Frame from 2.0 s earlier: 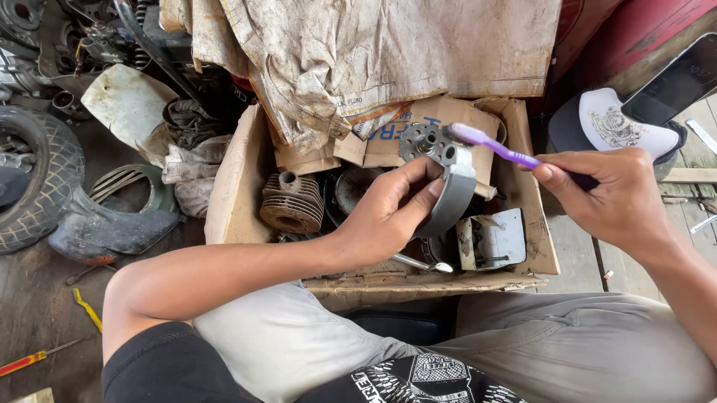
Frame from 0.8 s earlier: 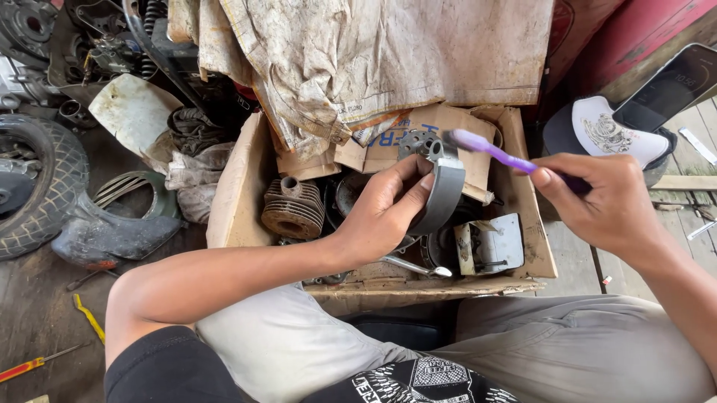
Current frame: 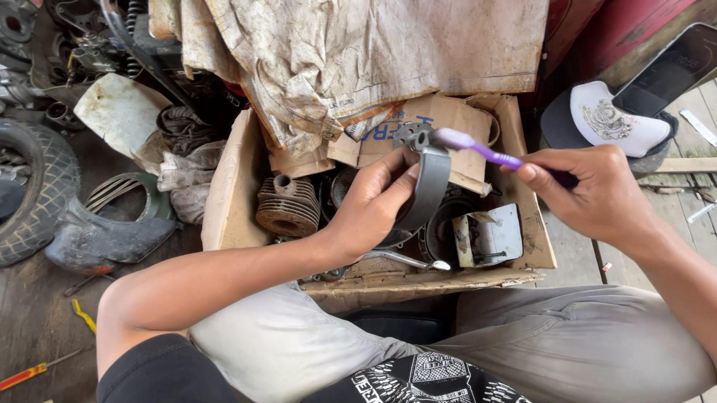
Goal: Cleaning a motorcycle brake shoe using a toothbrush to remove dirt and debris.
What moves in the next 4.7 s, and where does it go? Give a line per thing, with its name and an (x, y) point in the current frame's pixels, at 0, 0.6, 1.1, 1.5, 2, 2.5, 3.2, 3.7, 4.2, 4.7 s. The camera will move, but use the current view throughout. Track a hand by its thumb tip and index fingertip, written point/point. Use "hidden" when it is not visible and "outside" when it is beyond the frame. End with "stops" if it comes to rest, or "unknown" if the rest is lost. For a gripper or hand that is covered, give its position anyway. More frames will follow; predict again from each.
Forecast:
purple toothbrush: (503, 159) (505, 166) (545, 154) (569, 137) (499, 161) (575, 136) (498, 169) (552, 147) (514, 159) (572, 136)
right hand: (522, 172)/(517, 168) (533, 169)/(523, 171) (557, 163)/(538, 167) (580, 156)/(558, 177) (522, 171)/(513, 173) (584, 146)/(564, 173) (520, 177)/(512, 182) (564, 154)/(542, 173) (533, 167)/(528, 179) (585, 148)/(556, 174)

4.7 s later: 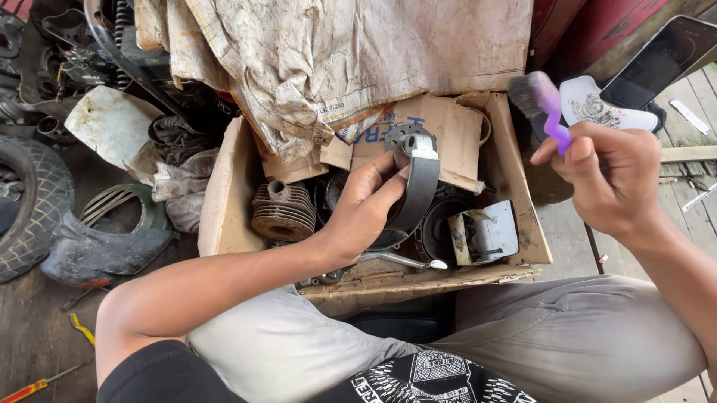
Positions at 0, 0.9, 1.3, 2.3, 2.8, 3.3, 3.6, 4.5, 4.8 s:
purple toothbrush: (556, 130) (486, 162) (507, 151) (489, 150) (496, 162) (494, 145) (496, 147) (490, 156) (492, 163)
right hand: (568, 141)/(543, 167) (507, 173)/(503, 191) (524, 160)/(514, 176) (510, 159)/(508, 180) (517, 169)/(512, 185) (518, 153)/(514, 169) (517, 156)/(512, 172) (509, 165)/(504, 185) (514, 171)/(509, 185)

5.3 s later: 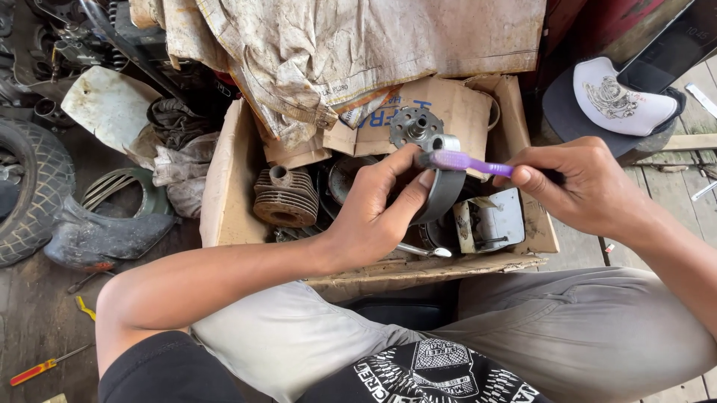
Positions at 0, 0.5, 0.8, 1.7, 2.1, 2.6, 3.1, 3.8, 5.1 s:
curved gray brake shoe: (445, 187) (417, 173) (421, 177) (426, 176) (427, 178) (429, 176) (430, 174) (440, 187) (438, 189)
purple toothbrush: (494, 169) (500, 156) (509, 157) (532, 160) (524, 177) (521, 168) (520, 160) (509, 159) (525, 155)
left hand: (431, 178)/(446, 178) (400, 159)/(408, 167) (405, 164)/(410, 171) (417, 174)/(416, 152) (417, 175)/(416, 152) (418, 176)/(420, 155) (419, 176)/(419, 161) (431, 179)/(429, 185) (426, 182)/(432, 188)
right hand: (510, 174)/(505, 182) (517, 166)/(507, 171) (527, 160)/(517, 172) (560, 160)/(565, 170) (551, 179)/(553, 183) (550, 172)/(550, 175) (548, 164)/(552, 168) (532, 161)/(528, 155) (544, 157)/(534, 159)

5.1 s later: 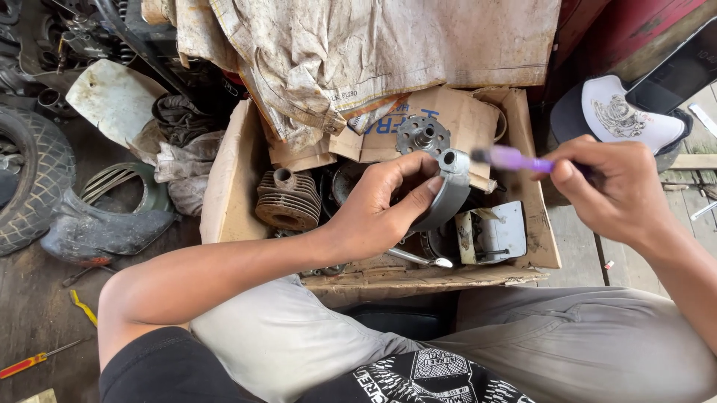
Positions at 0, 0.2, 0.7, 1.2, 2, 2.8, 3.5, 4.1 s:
purple toothbrush: (534, 165) (514, 164) (522, 142) (521, 175) (511, 165) (509, 172) (512, 162) (504, 178)
right hand: (553, 168)/(543, 169) (531, 164)/(529, 169) (546, 150)/(540, 160) (538, 177)/(534, 184) (532, 170)/(531, 175) (529, 175)/(528, 183) (530, 169)/(528, 173) (527, 181)/(523, 184)

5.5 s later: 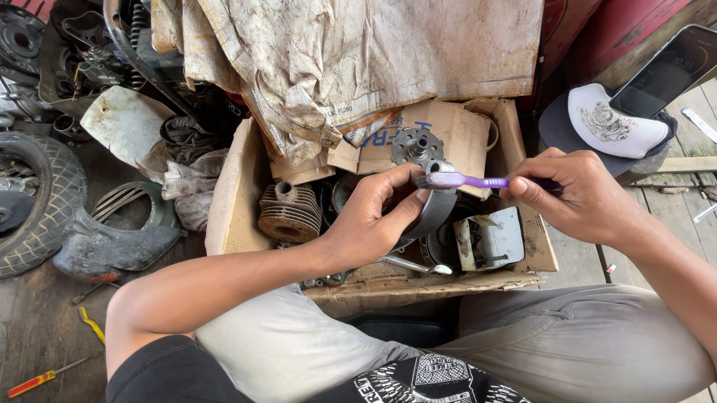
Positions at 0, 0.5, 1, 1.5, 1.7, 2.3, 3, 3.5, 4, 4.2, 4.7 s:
purple toothbrush: (493, 182) (493, 183) (493, 180) (497, 177) (492, 187) (495, 180) (494, 179) (503, 176) (504, 164) (498, 179) (506, 181)
right hand: (512, 186)/(509, 191) (511, 187)/(508, 191) (514, 185)/(512, 188) (516, 181)/(514, 186) (511, 191)/(510, 190) (515, 184)/(513, 185) (513, 185)/(511, 187) (524, 178)/(522, 178) (525, 169)/(524, 172) (520, 182)/(519, 182) (526, 183)/(522, 182)

